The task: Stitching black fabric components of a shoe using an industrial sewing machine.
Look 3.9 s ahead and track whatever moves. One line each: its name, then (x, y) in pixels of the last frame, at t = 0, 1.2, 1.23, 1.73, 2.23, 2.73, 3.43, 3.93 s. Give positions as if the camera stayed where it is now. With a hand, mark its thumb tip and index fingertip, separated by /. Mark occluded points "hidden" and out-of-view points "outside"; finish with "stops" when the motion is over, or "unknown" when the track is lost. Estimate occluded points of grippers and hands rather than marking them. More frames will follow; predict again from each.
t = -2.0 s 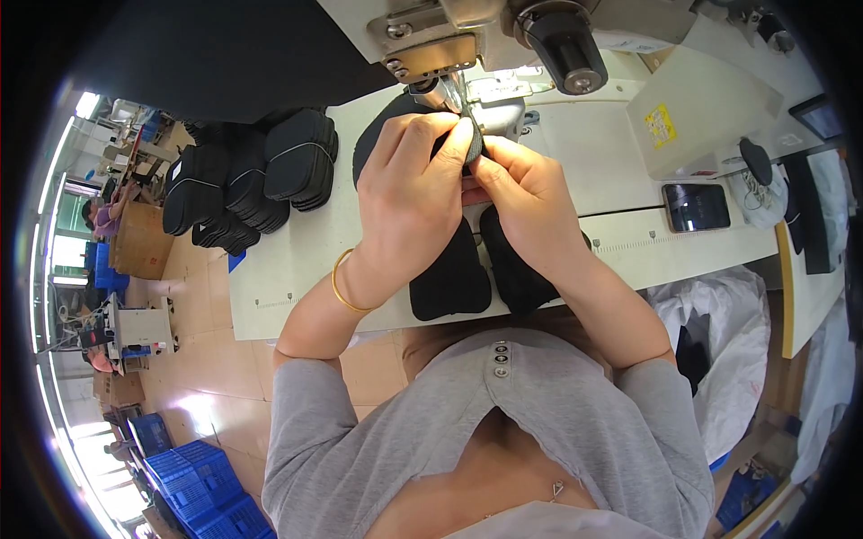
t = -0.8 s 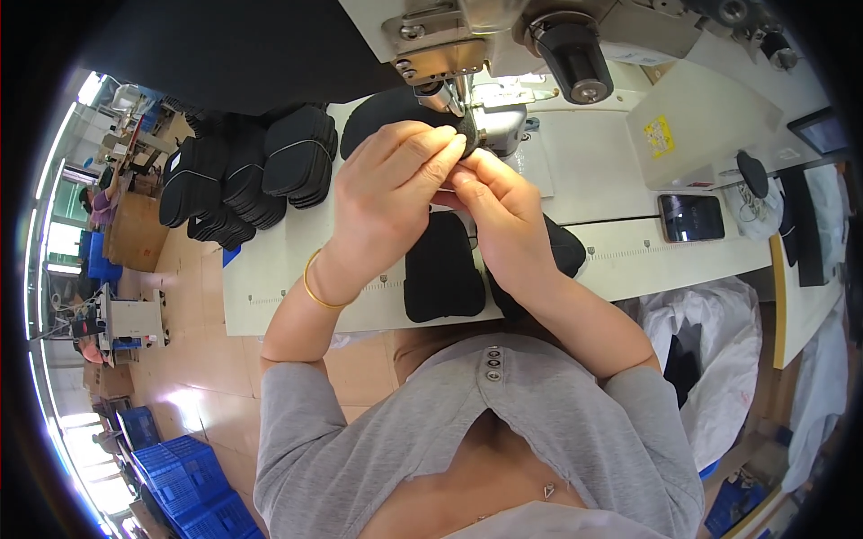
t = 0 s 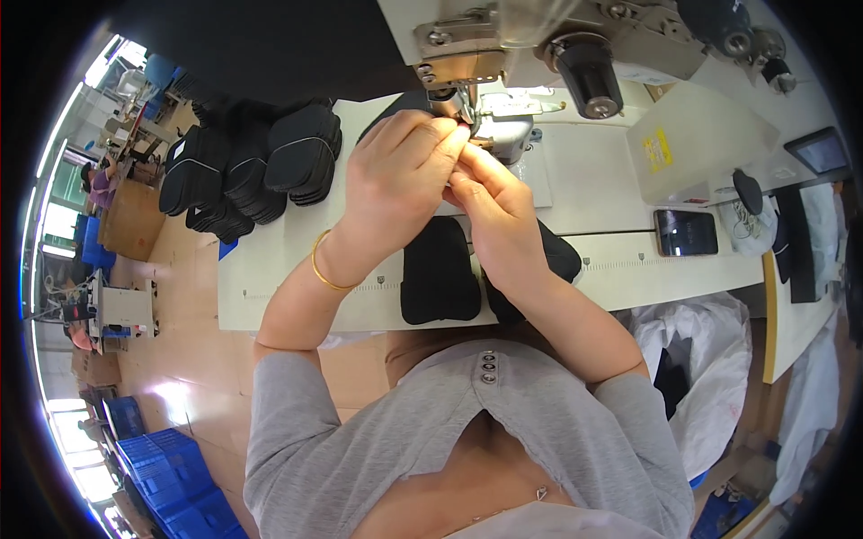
black fabric shoe tongue: (409, 108) (436, 130) (436, 134) (435, 148) (415, 119) (446, 164) hidden hidden
black fabric shoe panel: (550, 263) (550, 263) (550, 263) (550, 263) (550, 263) (550, 263) (517, 256) (537, 213)
left hand: (446, 162)/(459, 128) (417, 178)/(441, 136) (418, 181)/(443, 138) (446, 213)/(467, 168) (463, 182)/(471, 147) (389, 137)/(390, 124) (417, 85)/(413, 71) (441, 262)/(422, 226)
right hand: (454, 172)/(435, 138) (464, 176)/(448, 150) (461, 178)/(445, 152) (467, 196)/(456, 198) (469, 172)/(451, 172) (503, 183)/(490, 167) (533, 253)/(554, 238) (567, 223)/(575, 210)

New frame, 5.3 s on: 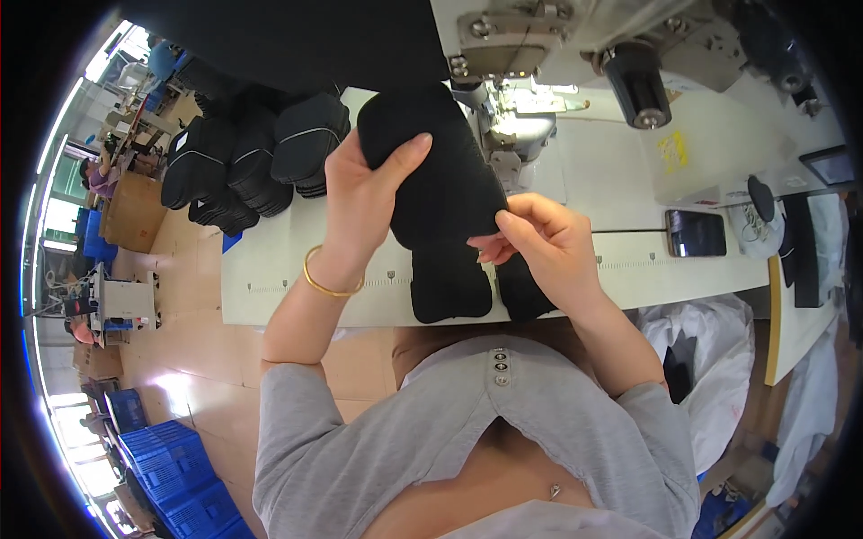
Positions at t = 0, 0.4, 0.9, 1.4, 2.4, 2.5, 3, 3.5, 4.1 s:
black fabric lining piece: (431, 168) (465, 132) (469, 136) (522, 121) (485, 104) (485, 103) (484, 106) (507, 156) (521, 157)
left hand: (424, 140)/(421, 117) (439, 87)/(436, 83) (434, 99)/(426, 86) (455, 174)/(483, 142) (451, 142)/(474, 115) (454, 144)/(473, 113) (465, 154)/(479, 117) (462, 149)/(469, 135) (469, 172)/(481, 150)
right hand: (503, 213)/(488, 215) (514, 153)/(497, 167) (503, 152)/(486, 165) (491, 195)/(470, 153) (463, 188)/(460, 125) (464, 188)/(461, 124) (472, 192)/(462, 138) (451, 187)/(468, 196) (484, 180)/(487, 209)

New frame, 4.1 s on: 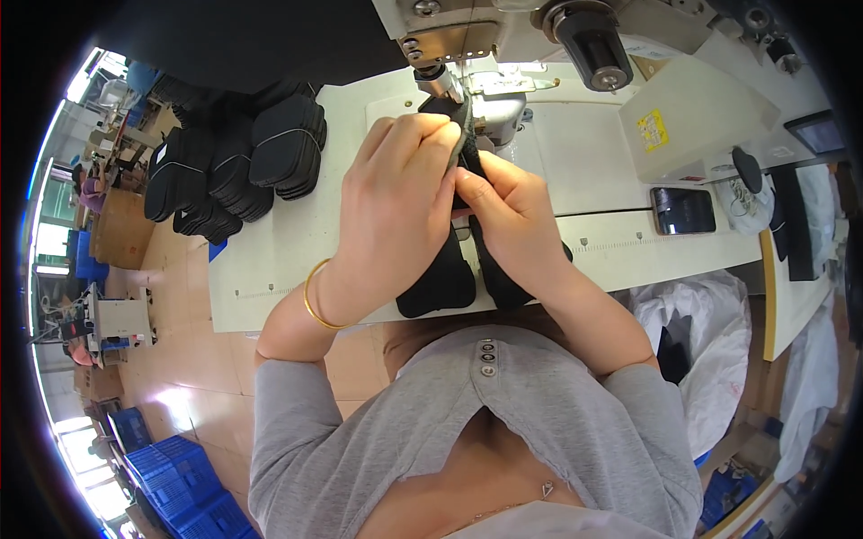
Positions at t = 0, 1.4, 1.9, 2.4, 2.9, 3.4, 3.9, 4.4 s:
black fabric lining piece: (445, 121) (409, 109) (406, 121) (392, 101) (385, 92) (392, 90) (422, 109) (421, 131)
left hand: (441, 161)/(451, 137) (443, 161)/(457, 129) (444, 179)/(458, 141) (436, 164)/(451, 127) (429, 148)/(444, 114) (444, 147)/(452, 119) (413, 138)/(426, 108) (434, 194)/(458, 154)
right hand: (457, 168)/(463, 197) (469, 154)/(447, 158) (471, 164)/(447, 171) (457, 161)/(427, 145) (435, 162)/(412, 127) (445, 162)/(419, 128) (448, 160)/(426, 135) (452, 183)/(440, 190)

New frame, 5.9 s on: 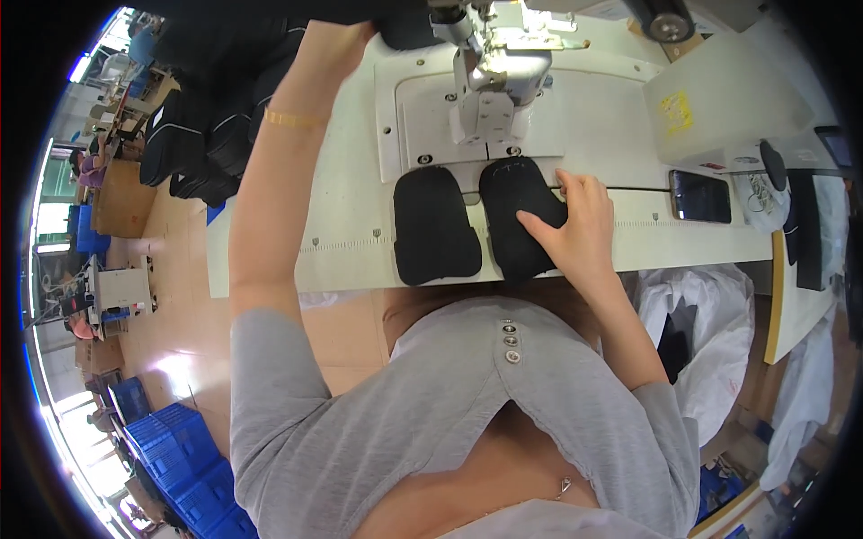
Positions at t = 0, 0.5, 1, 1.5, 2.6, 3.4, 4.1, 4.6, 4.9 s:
black fabric lining piece: (436, 225) (457, 220) (470, 197) (433, 175) (451, 86) (454, 64) (455, 55) (452, 41) (444, 33)
black fabric shoe panel: (520, 216) (527, 213) (486, 196) (461, 151) hidden hidden hidden hidden hidden
left hand: (399, 24)/(402, 9) (454, 221)/(425, 171) (457, 176)/(461, 153) (418, 159)/(412, 129) (450, 29)/(442, 30) (457, 113)/(484, 83) (451, 110)/(483, 86) (453, 90)/(481, 62) (461, 93)/(482, 56)
right hand: (533, 211)/(562, 177) (545, 206)/(558, 187) (531, 169)/(538, 141) (517, 220)/(519, 213) (521, 96)/(498, 105) (516, 115)/(495, 108) (469, 147)/(457, 86) (468, 127)/(454, 70) (465, 124)/(458, 69)

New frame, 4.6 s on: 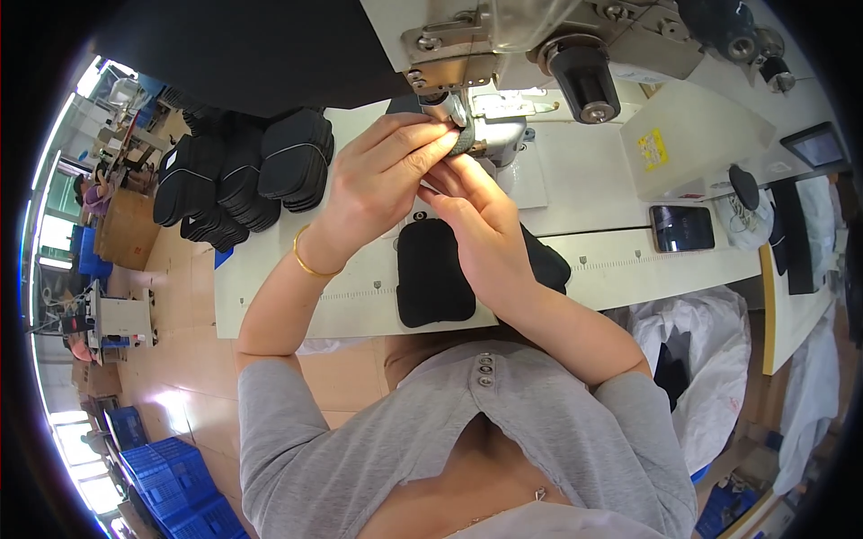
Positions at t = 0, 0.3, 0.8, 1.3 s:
black fabric lining piece: (418, 115) (410, 107) (415, 109) (452, 143)
left hand: (424, 160)/(446, 133) (432, 162)/(446, 126) (435, 164)/(450, 130) (440, 145)/(448, 131)
right hand: (439, 196)/(423, 141) (437, 193)/(427, 139) (449, 193)/(433, 150) (434, 197)/(440, 190)

